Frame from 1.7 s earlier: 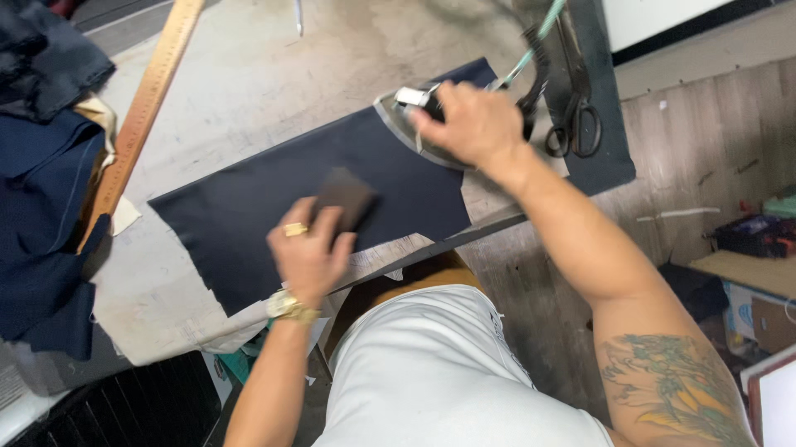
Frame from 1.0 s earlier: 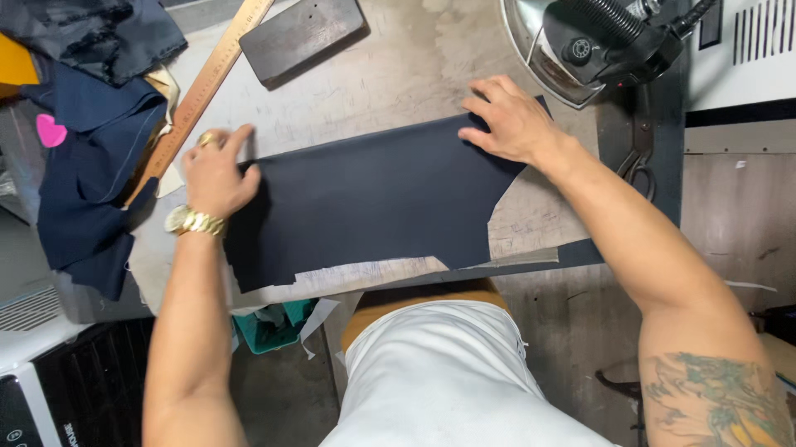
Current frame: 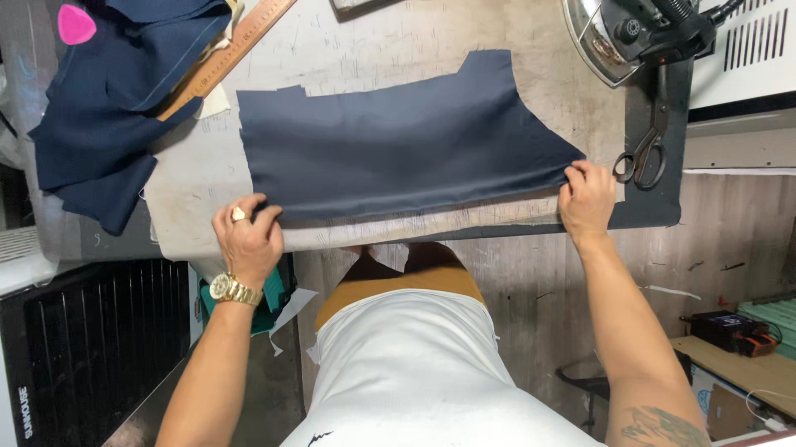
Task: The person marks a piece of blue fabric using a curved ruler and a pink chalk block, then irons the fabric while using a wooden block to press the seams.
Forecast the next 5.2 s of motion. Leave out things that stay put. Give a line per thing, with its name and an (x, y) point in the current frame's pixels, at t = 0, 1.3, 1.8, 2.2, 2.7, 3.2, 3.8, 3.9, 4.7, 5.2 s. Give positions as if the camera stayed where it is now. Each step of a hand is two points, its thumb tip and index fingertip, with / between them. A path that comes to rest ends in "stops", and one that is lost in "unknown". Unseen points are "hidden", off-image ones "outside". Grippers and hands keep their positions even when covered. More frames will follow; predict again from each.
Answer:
steam iron: (628, 31) (621, 31) (364, 170) (295, 113) (342, 154) (273, 221) (461, 172) (448, 172) (376, 133) (538, 70)
dark brown pressing block: (361, 5) (396, 148) (201, 202) (206, 204) (208, 201) (199, 224) (355, 164) (303, 149) (319, 173) (299, 159)
left hand: (268, 218)/(277, 213) (406, 174)/(400, 145) (209, 224)/(171, 211) (197, 224)/(161, 210) (189, 223)/(156, 209) (200, 243)/(158, 234) (339, 192)/(323, 168) (306, 180)/(287, 156) (315, 195)/(293, 173) (326, 172)/(307, 152)
right hand: (574, 179)/(569, 171) outside/(627, 12) (332, 176)/(362, 162) (242, 101)/(285, 98) (308, 155)/(338, 138) (237, 258)/(261, 234) (439, 162)/(465, 161) (430, 163)/(453, 160) (341, 111)/(381, 119) (535, 24)/(562, 45)

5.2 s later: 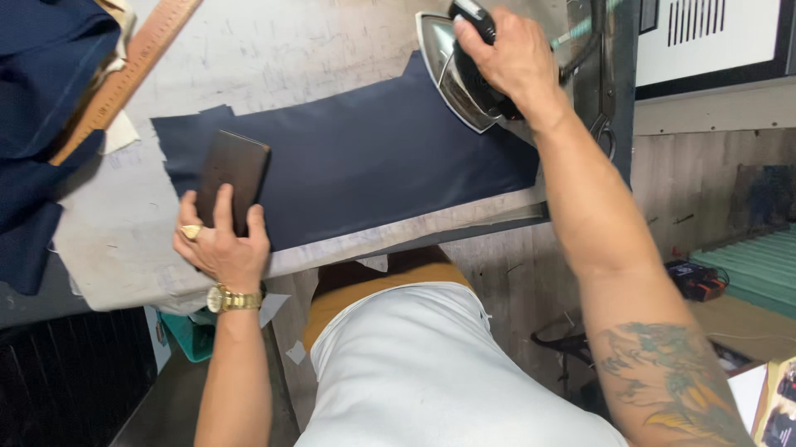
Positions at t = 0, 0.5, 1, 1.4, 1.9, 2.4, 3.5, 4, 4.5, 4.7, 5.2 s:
dark navy cut fabric panel: (348, 168) (348, 168) (348, 168) (348, 168) (348, 168) (348, 168) (348, 168) (348, 168) (348, 168) (348, 168) (366, 160)
steam iron: (473, 68) (375, 178) (442, 169) (515, 165) (465, 77) (544, 18) (538, 22) stops
dark brown pressing block: (230, 181) (216, 174) (209, 168) (219, 175) (440, 188) (414, 83) hidden (396, 216) (355, 136) (335, 98) outside
left hand: (254, 204)/(227, 187) (251, 200)/(226, 177) (247, 194)/(226, 173) (261, 196)/(236, 176) (437, 199)/(439, 174) (450, 109)/(450, 79) unknown
right hand: (461, 23)/(494, 43) (370, 226)/(390, 187) (425, 185)/(458, 175) (522, 153)/(541, 158) (466, 55)/(495, 44) outside (499, 167)/(521, 153) (515, 173)/(529, 158) (509, 171)/(524, 157) (511, 177)/(521, 167) (529, 135)/(527, 124)

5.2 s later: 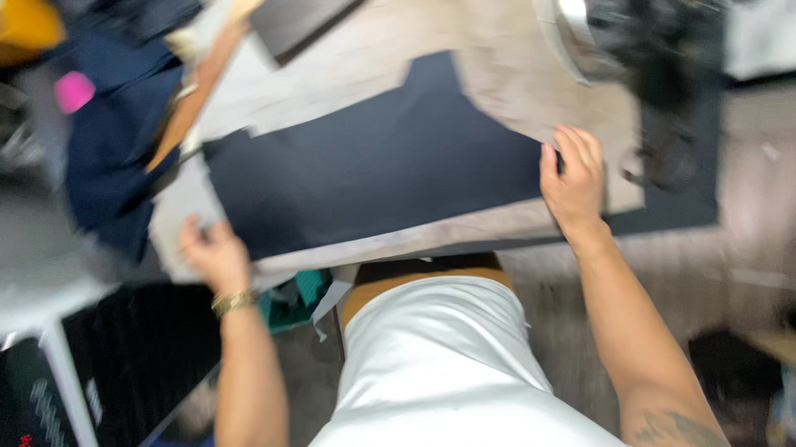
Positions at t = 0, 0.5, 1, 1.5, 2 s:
dark navy cut fabric panel: (379, 171) (379, 170) (318, 178) stops
wooden ruler: (214, 62) (214, 62) (212, 47) (125, 58) (125, 58)
crumpled blue fabric: (118, 137) (118, 137) (118, 137) (105, 132) (97, 110)
left hand: (209, 230)/(190, 220) (217, 205)/(195, 190) (144, 184)/(134, 181) (55, 217)/(56, 214) (45, 119)/(42, 109)
right hand: (554, 145)/(554, 133) (535, 164)/(554, 147) (334, 174)/(340, 162) (144, 189)/(167, 190) (154, 84)/(164, 92)

